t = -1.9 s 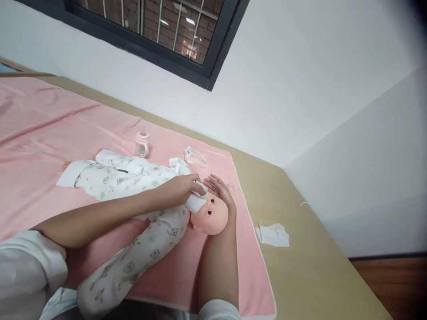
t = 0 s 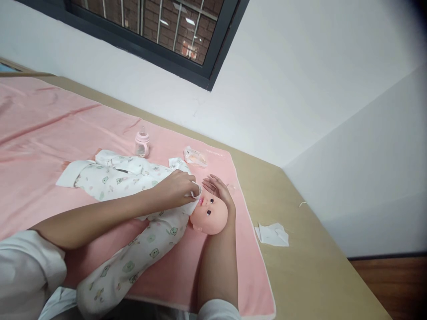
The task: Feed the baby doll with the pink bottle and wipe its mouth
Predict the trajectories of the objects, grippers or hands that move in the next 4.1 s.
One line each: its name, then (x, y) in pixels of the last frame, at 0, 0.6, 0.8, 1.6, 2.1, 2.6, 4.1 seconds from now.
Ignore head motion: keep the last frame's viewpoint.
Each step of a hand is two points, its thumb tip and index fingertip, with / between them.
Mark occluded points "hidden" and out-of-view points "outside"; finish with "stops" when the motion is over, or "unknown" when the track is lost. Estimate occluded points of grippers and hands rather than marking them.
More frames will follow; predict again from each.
left hand: (193, 196)/(192, 198) (193, 192)/(198, 192) (193, 192)/(200, 191) (198, 192)/(203, 197) (197, 195)/(204, 200) (192, 191)/(199, 197) (192, 192)/(197, 194)

